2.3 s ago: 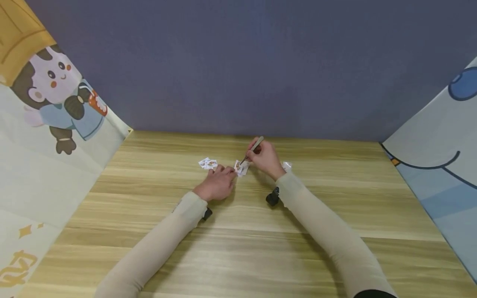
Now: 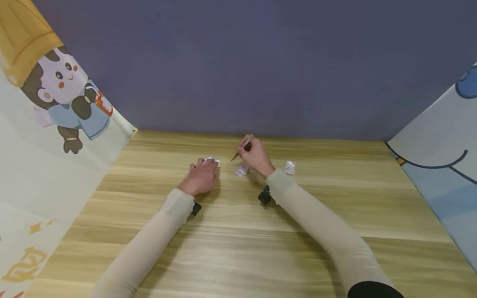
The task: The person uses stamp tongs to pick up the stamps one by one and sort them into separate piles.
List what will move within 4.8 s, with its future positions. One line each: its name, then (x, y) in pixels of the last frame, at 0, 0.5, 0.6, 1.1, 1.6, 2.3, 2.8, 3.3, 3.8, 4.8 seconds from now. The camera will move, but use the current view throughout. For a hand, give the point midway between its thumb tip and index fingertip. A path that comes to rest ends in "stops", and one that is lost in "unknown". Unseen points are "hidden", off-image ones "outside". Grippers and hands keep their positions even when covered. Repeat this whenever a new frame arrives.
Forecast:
metal stamp tongs: (242, 147) (261, 150) (260, 152) (261, 151) (264, 146) (272, 142) (290, 137) (308, 138) (310, 149) (304, 144)
pale pink stamp: (244, 167) (245, 167) (245, 167) (247, 167) (250, 161) (256, 159) (271, 155) (288, 155) (292, 163) (293, 162)
left hand: (220, 169) (242, 176) (244, 177) (248, 180) (248, 175) (250, 175) (257, 170) (274, 170) (292, 175) (288, 176)
right hand: (241, 149) (259, 151) (258, 152) (260, 153) (263, 148) (271, 144) (288, 138) (306, 140) (308, 149) (302, 144)

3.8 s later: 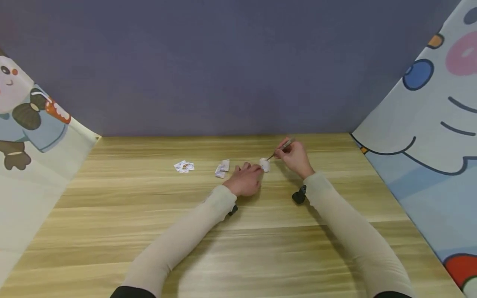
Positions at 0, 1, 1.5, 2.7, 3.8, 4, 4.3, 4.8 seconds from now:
metal stamp tongs: (281, 150) (275, 146) (259, 148) (240, 148) (259, 139) (265, 140) (275, 143) (278, 148)
pale patterned stamp: (225, 166) (225, 166) (225, 166) (225, 164) (242, 156) (248, 158) (261, 160) (267, 163)
left hand: (265, 177) (261, 178) (243, 177) (227, 180) (231, 170) (241, 170) (257, 172) (264, 177)
right hand: (279, 150) (273, 147) (258, 148) (237, 150) (257, 140) (263, 142) (273, 145) (277, 150)

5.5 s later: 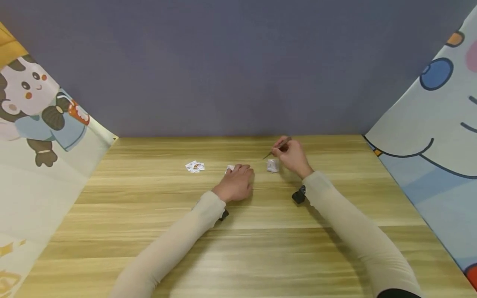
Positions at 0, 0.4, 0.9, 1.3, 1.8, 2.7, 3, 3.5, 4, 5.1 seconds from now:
metal stamp tongs: (277, 148) (260, 152) (245, 154) (244, 147) (254, 140) (283, 145) (285, 151) (283, 151) (274, 147) (244, 155)
pale lilac stamp: (230, 168) (230, 168) (230, 168) (231, 164) (239, 157) (271, 164) (273, 168) (272, 168) (265, 172) (265, 172)
left hand: (255, 178) (237, 178) (232, 180) (232, 176) (234, 172) (267, 177) (269, 181) (268, 181) (248, 179) (231, 181)
right hand: (275, 150) (258, 154) (242, 157) (242, 150) (252, 141) (281, 148) (283, 153) (282, 153) (273, 149) (243, 158)

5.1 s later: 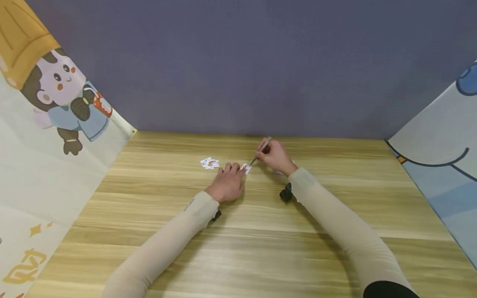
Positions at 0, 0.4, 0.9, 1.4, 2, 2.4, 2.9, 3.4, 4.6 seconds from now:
metal stamp tongs: (260, 151) (263, 152) (266, 151) (263, 152) (260, 159) (258, 159) (247, 148) (222, 149) (249, 168)
white stamp with red-brown picture: (246, 169) (250, 170) (253, 171) (252, 172) (246, 180) (244, 180) (230, 165) (209, 167) hidden
left hand: (247, 177) (251, 178) (253, 178) (252, 180) (248, 188) (246, 189) (225, 174) (211, 174) (228, 160)
right hand: (259, 154) (262, 154) (264, 153) (262, 154) (259, 160) (256, 161) (245, 149) (220, 150) (253, 173)

